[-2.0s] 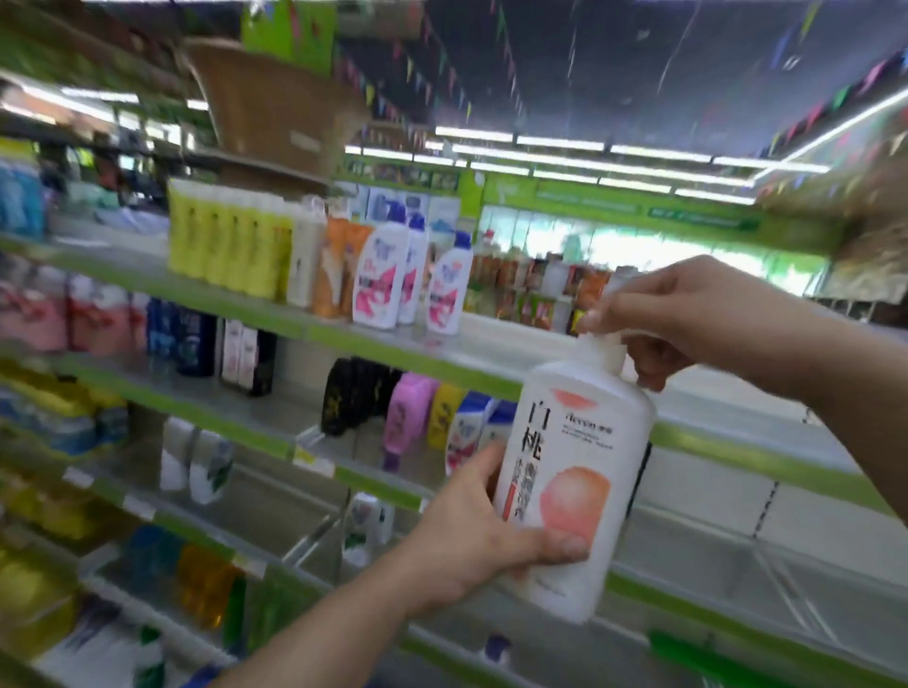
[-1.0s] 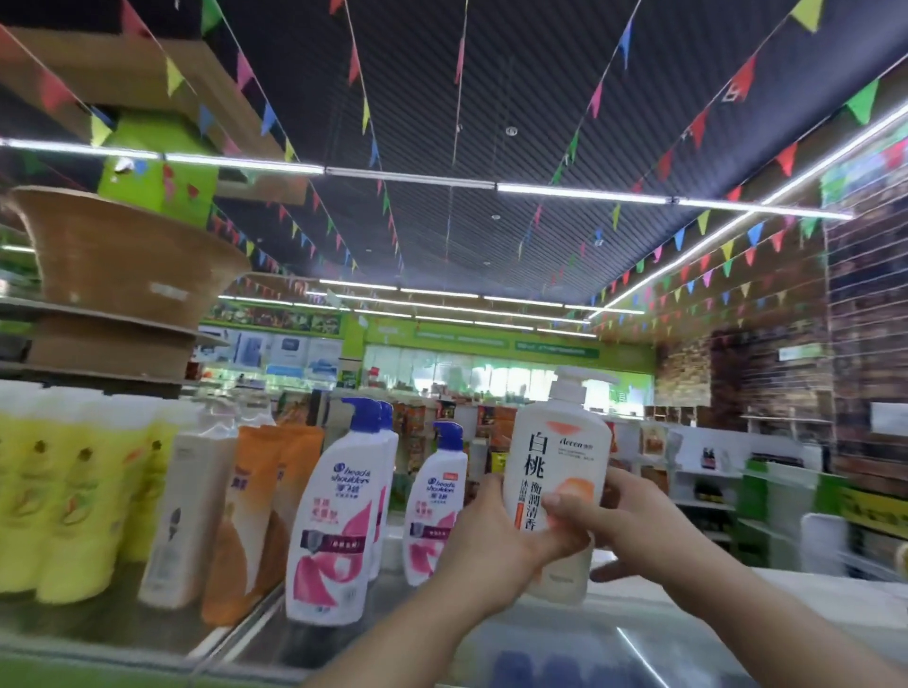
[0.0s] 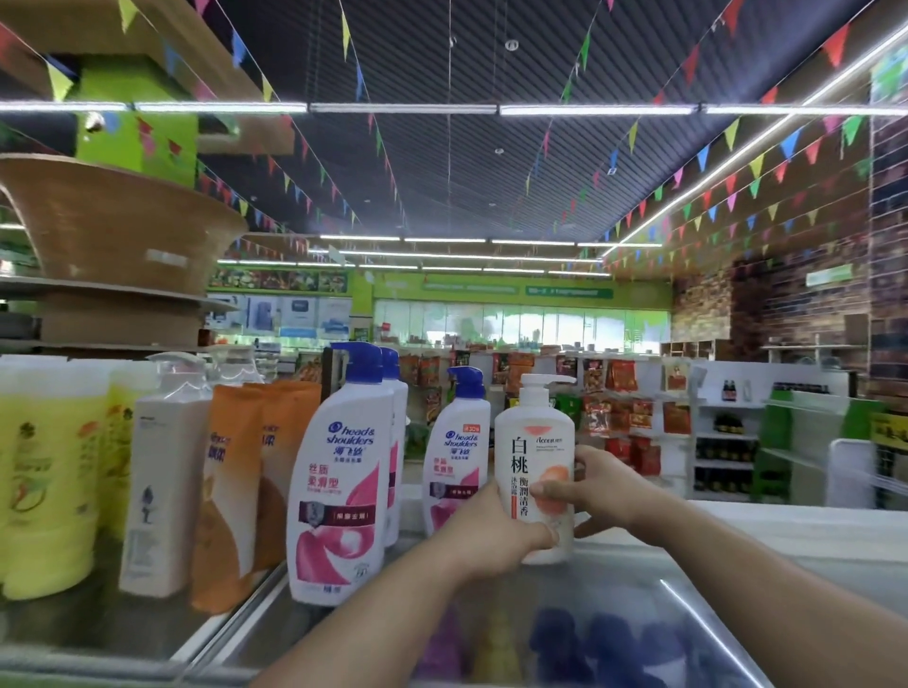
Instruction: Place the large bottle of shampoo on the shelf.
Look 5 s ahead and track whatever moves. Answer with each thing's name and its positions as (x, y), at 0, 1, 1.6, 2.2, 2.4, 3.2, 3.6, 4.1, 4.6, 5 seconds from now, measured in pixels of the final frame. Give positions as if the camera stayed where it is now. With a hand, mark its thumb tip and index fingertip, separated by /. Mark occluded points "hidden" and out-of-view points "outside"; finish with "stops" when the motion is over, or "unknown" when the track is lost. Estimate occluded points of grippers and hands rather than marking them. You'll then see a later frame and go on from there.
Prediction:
left hand: (547, 535)/(540, 494) (578, 554)/(532, 492) (558, 548)/(536, 502) (592, 574)/(549, 545) unknown
right hand: (531, 494)/(539, 471) (531, 487)/(539, 479) (540, 503)/(551, 490) (555, 538)/(589, 519) (611, 579)/(617, 510) unknown

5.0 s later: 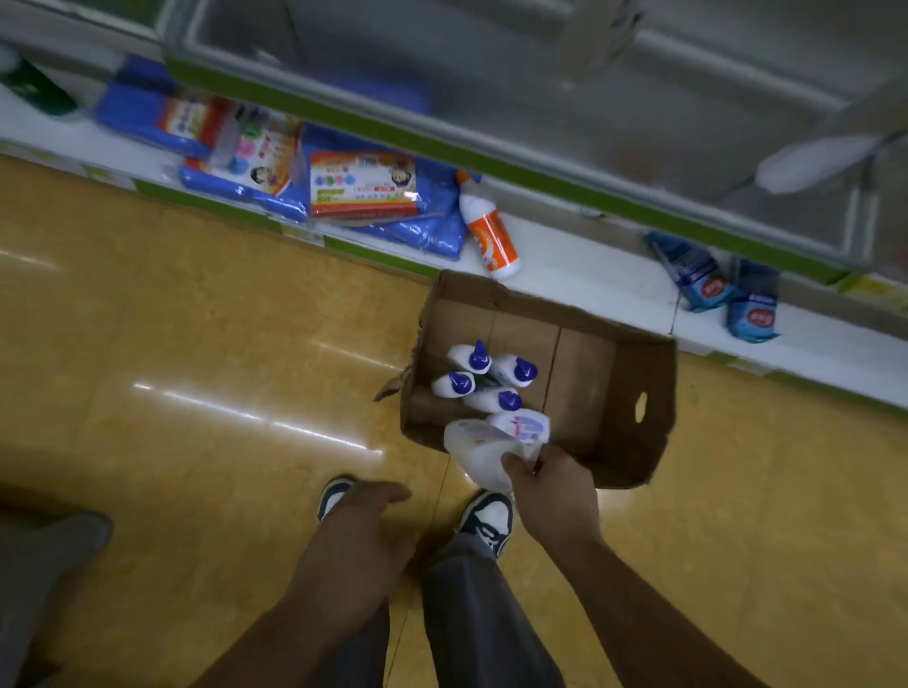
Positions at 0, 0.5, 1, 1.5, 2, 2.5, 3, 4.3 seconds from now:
left hand: (415, 535)/(415, 490) outside/(773, 278) unknown

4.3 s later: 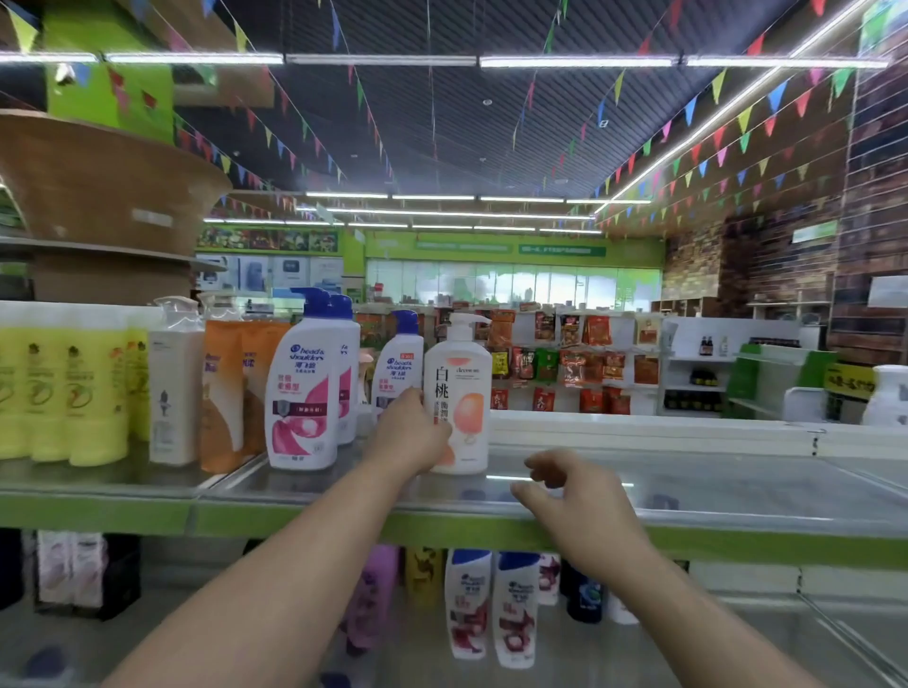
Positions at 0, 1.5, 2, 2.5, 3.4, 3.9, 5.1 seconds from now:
pink-label Head & Shoulders pump bottle: outside outside outside outside outside outside (763, 513)
left hand: (448, 424)/(434, 402) outside outside outside outside outside (769, 515)/(698, 450)
right hand: (514, 478)/(523, 454) outside outside outside outside outside (762, 490)/(726, 456)

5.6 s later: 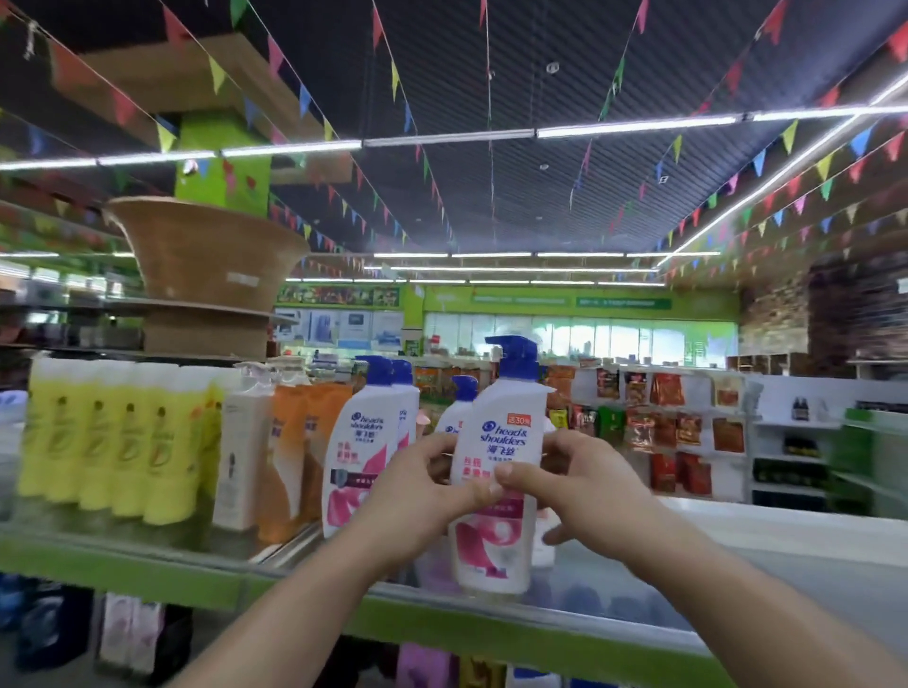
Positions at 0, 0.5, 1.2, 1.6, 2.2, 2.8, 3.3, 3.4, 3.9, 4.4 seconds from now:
pink-label Head & Shoulders pump bottle: (499, 478) (439, 478) (444, 466) stops
left hand: (503, 490)/(489, 447) (445, 516)/(415, 476) (432, 503)/(409, 476) (440, 515)/(416, 487) outside unknown
right hand: (496, 465)/(510, 454) (427, 472)/(442, 468) (439, 502)/(442, 482) (495, 517)/(498, 511) outside unknown

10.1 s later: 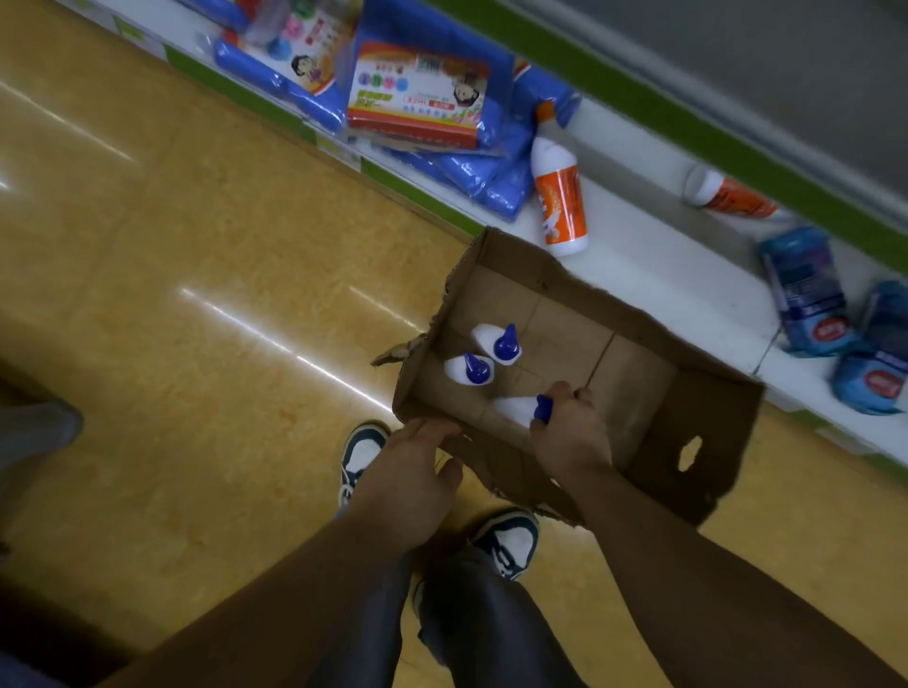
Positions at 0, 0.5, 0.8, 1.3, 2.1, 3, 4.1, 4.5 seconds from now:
green-label Head & Shoulders pump bottle: (524, 411) (773, 541) hidden hidden hidden hidden hidden hidden
left hand: (458, 453)/(460, 418) (580, 601)/(579, 461) unknown
right hand: (537, 419)/(549, 391) (811, 516)/(812, 435) unknown

